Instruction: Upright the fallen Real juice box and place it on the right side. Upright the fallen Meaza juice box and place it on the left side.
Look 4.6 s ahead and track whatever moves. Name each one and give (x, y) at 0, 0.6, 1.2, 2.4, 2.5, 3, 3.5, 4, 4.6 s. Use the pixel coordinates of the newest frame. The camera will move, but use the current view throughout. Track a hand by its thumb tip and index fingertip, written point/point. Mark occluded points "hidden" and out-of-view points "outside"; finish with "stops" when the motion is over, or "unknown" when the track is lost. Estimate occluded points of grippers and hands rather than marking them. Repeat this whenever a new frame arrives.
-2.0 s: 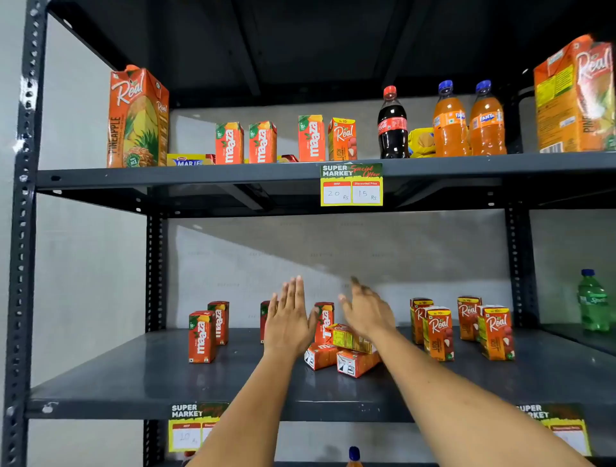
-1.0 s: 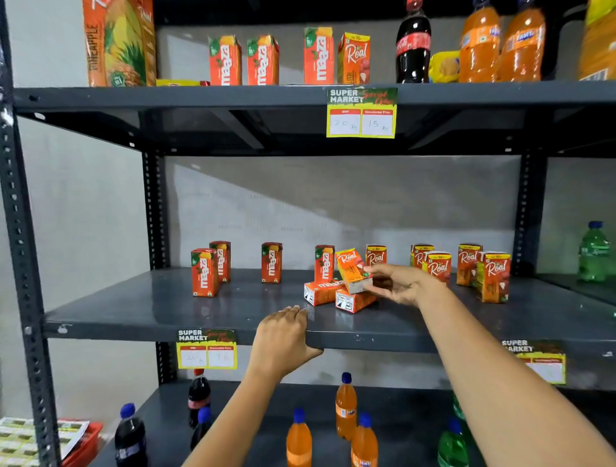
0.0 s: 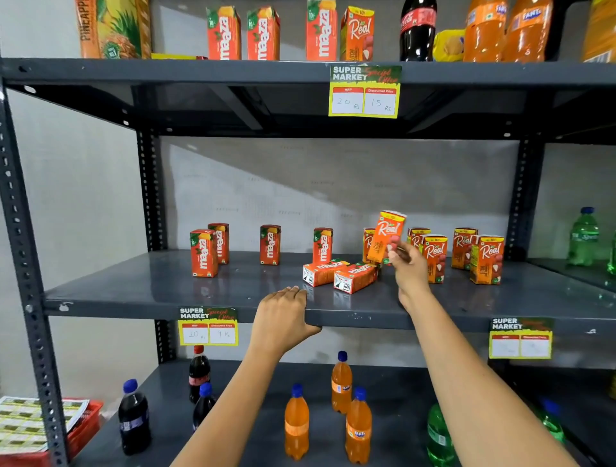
small orange Real juice box: (386, 238) (389, 257) stops
small red Maaza juice box: (355, 277) (355, 277) (352, 277) (325, 238) (310, 235) (254, 247) (255, 254) stops
left hand: (323, 318)/(306, 284) (322, 319)/(306, 285) (323, 319)/(306, 285) (287, 317)/(274, 279) (287, 316)/(274, 280) (281, 330)/(265, 310) (282, 330)/(264, 306) (310, 334)/(297, 305) (307, 333)/(294, 305)
right hand: (389, 250)/(393, 241) (399, 272)/(396, 271) (339, 286)/(366, 263) (322, 266)/(342, 215) (308, 264)/(325, 214) (260, 269)/(259, 221) (251, 249)/(254, 228) (307, 285)/(346, 256) (308, 280)/(337, 235)

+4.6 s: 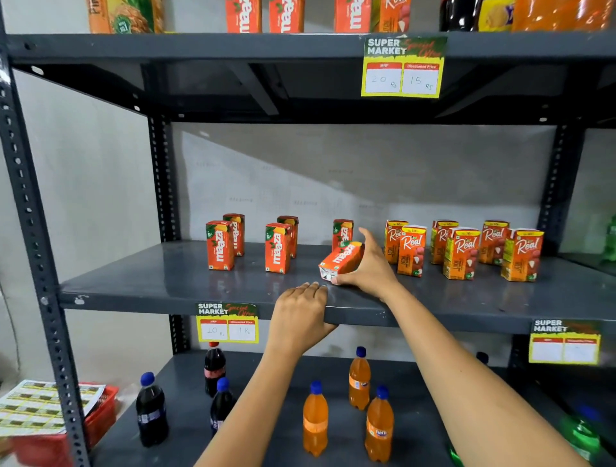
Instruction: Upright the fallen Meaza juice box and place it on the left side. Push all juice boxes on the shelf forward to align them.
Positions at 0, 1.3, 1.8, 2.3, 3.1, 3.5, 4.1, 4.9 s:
small red Maaza juice box: (342, 262) (339, 248) (351, 251) (348, 248) (345, 248) stops
left hand: (330, 331)/(316, 302) (332, 329)/(318, 300) (340, 323)/(325, 288) (290, 268)/(255, 261) (286, 264)/(261, 258) (289, 266)/(265, 260) stops
right hand: (330, 276)/(360, 228) (353, 267)/(343, 219) (375, 267)/(373, 228) (330, 273)/(370, 264) (330, 268)/(362, 266) (329, 270)/(358, 266) stops

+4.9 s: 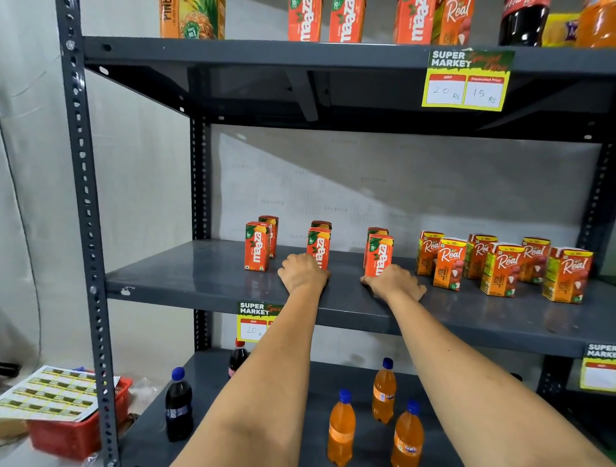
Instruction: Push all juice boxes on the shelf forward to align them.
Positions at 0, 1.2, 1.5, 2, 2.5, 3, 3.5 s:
left hand: (326, 271)/(302, 262) (429, 295)/(414, 283) (462, 287)/(417, 275) (465, 286)/(428, 273) (453, 284)/(421, 275) stops
right hand: (361, 276)/(390, 273) (457, 294)/(463, 295) (484, 283)/(533, 277) (481, 285)/(507, 285) (481, 287)/(510, 284) stops

